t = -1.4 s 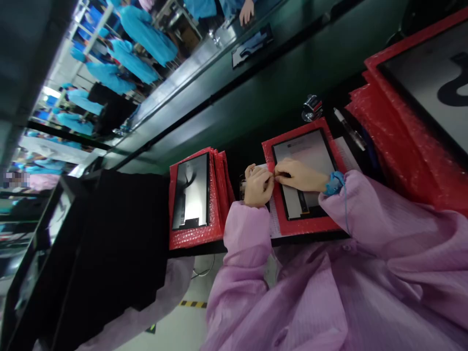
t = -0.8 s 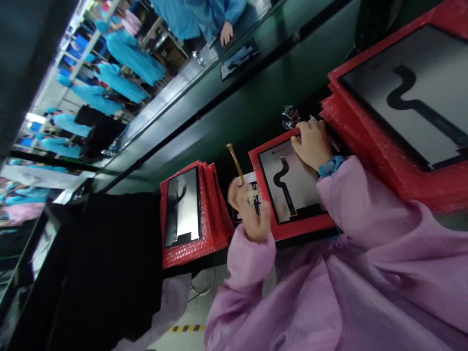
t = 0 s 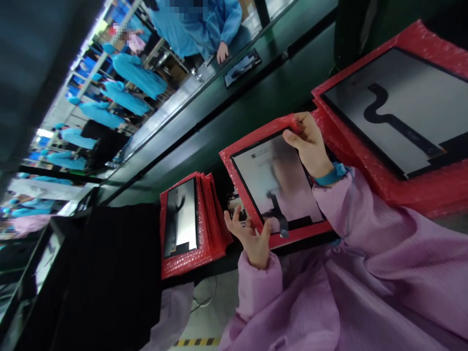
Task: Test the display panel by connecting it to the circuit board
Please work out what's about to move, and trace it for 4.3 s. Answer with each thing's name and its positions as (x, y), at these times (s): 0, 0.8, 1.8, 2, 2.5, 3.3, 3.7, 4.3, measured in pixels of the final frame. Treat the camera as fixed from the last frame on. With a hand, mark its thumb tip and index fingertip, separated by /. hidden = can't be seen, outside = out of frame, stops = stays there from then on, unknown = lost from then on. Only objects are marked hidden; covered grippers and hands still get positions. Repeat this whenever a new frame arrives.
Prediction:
display panel on red bubble wrap: (276, 182) hidden (180, 220) stops
right hand: (282, 129)/(286, 125) (269, 153)/(270, 150) (283, 142)/(277, 121) (282, 143)/(276, 122) (256, 177)/(248, 171) (258, 183)/(255, 180) (258, 185)/(256, 182) (260, 184)/(258, 183)

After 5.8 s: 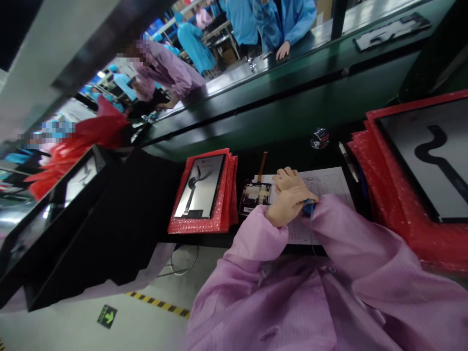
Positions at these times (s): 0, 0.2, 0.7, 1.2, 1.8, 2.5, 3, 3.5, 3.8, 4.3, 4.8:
display panel with black flex cable: (435, 158) (435, 158) (435, 158) (435, 158) (435, 158) (435, 158) (435, 158) (435, 158) (447, 200) (315, 205) (308, 199)
left hand: (308, 198)/(320, 202) (304, 208)/(313, 207) (317, 210)/(311, 206) (309, 211)/(312, 202) (306, 206)/(307, 206) (317, 214)/(313, 210) (378, 327)/(402, 304) (402, 219)/(401, 214) (398, 221)/(374, 213) (293, 224)/(287, 220) (286, 217)/(283, 213)
right hand: (276, 183)/(277, 181) (281, 178)/(279, 177) (281, 178)/(279, 176) (281, 179)/(279, 175) (281, 179)/(279, 175) (285, 179)/(281, 176) (403, 226)/(418, 212) (447, 232)/(433, 235) (382, 255)/(376, 252) (346, 223)/(345, 203) (336, 219)/(335, 203)

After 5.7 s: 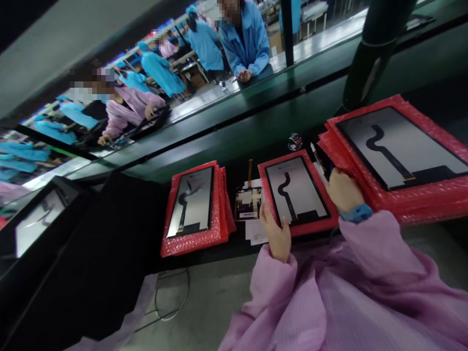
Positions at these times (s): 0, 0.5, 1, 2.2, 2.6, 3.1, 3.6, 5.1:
blue pen: (328, 173) (311, 209) (364, 186) (337, 205) outside outside outside (309, 236)
blue pen cap: hidden (302, 226) (294, 238) (280, 226) (281, 225) (281, 224) (283, 225) (284, 234)
left hand: (283, 215)/(269, 201) (308, 227)/(309, 229) (297, 234)/(296, 248) (284, 224)/(286, 225) (282, 224)/(285, 225) (283, 224)/(284, 224) (280, 227)/(283, 222) (286, 236)/(291, 232)
right hand: (333, 181)/(334, 176) (300, 215)/(303, 223) (361, 184)/(343, 196) (317, 199)/(316, 205) (444, 150)/(449, 156) (417, 159)/(432, 165) (446, 161)/(448, 175) (286, 224)/(296, 234)

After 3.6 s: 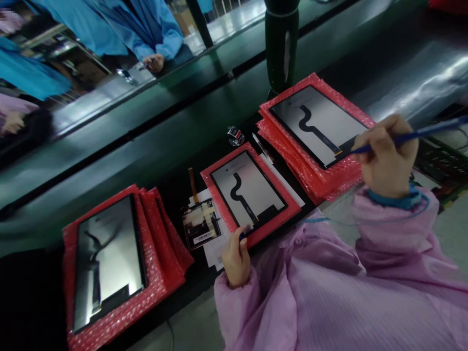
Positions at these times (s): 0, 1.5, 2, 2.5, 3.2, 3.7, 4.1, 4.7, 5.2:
blue pen: (406, 137) (274, 242) (261, 227) (250, 147) (264, 143) stops
blue pen cap: (245, 233) (248, 244) (239, 245) hidden hidden hidden hidden hidden hidden
circuit board with orange flex cable: (201, 224) (201, 224) (201, 224) (210, 213) (203, 217) (199, 216) (199, 218) (181, 219) (179, 220)
left hand: (242, 238)/(246, 229) (249, 248)/(255, 237) (244, 247)/(255, 250) (202, 190)/(193, 183) (183, 184)/(183, 182) (182, 186)/(194, 188) (201, 191)/(208, 198) (215, 194)/(218, 203) (216, 193)/(220, 202)
right hand: (362, 133)/(365, 145) (243, 238)/(257, 243) (229, 236)/(226, 242) (247, 151)/(248, 144) (238, 199)/(226, 178) (217, 191)/(210, 187) (217, 197)/(225, 202) (221, 197)/(224, 201) (221, 197)/(224, 201)

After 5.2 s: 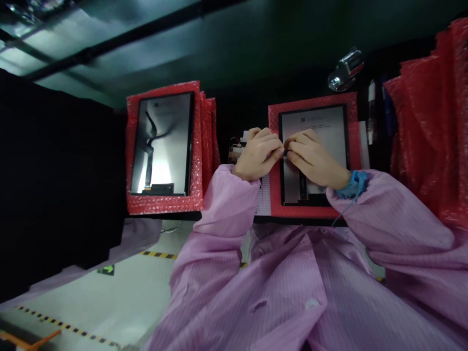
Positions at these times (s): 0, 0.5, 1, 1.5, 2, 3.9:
display panel with black flex cable: (314, 155) (314, 155) (314, 155) (314, 155) (311, 156) (280, 142)
circuit board with orange flex cable: (238, 154) (238, 153) (254, 164) (248, 166) stops
left hand: (285, 146)/(278, 157) (285, 152)/(279, 158) (251, 163)/(254, 156) (266, 186)/(262, 170) (290, 203)/(291, 184) (263, 161)/(268, 150)
right hand: (286, 153)/(283, 158) (286, 157)/(282, 160) (289, 150)/(282, 144) (308, 131)/(299, 128) (344, 193)/(349, 171) (289, 195)/(329, 124)

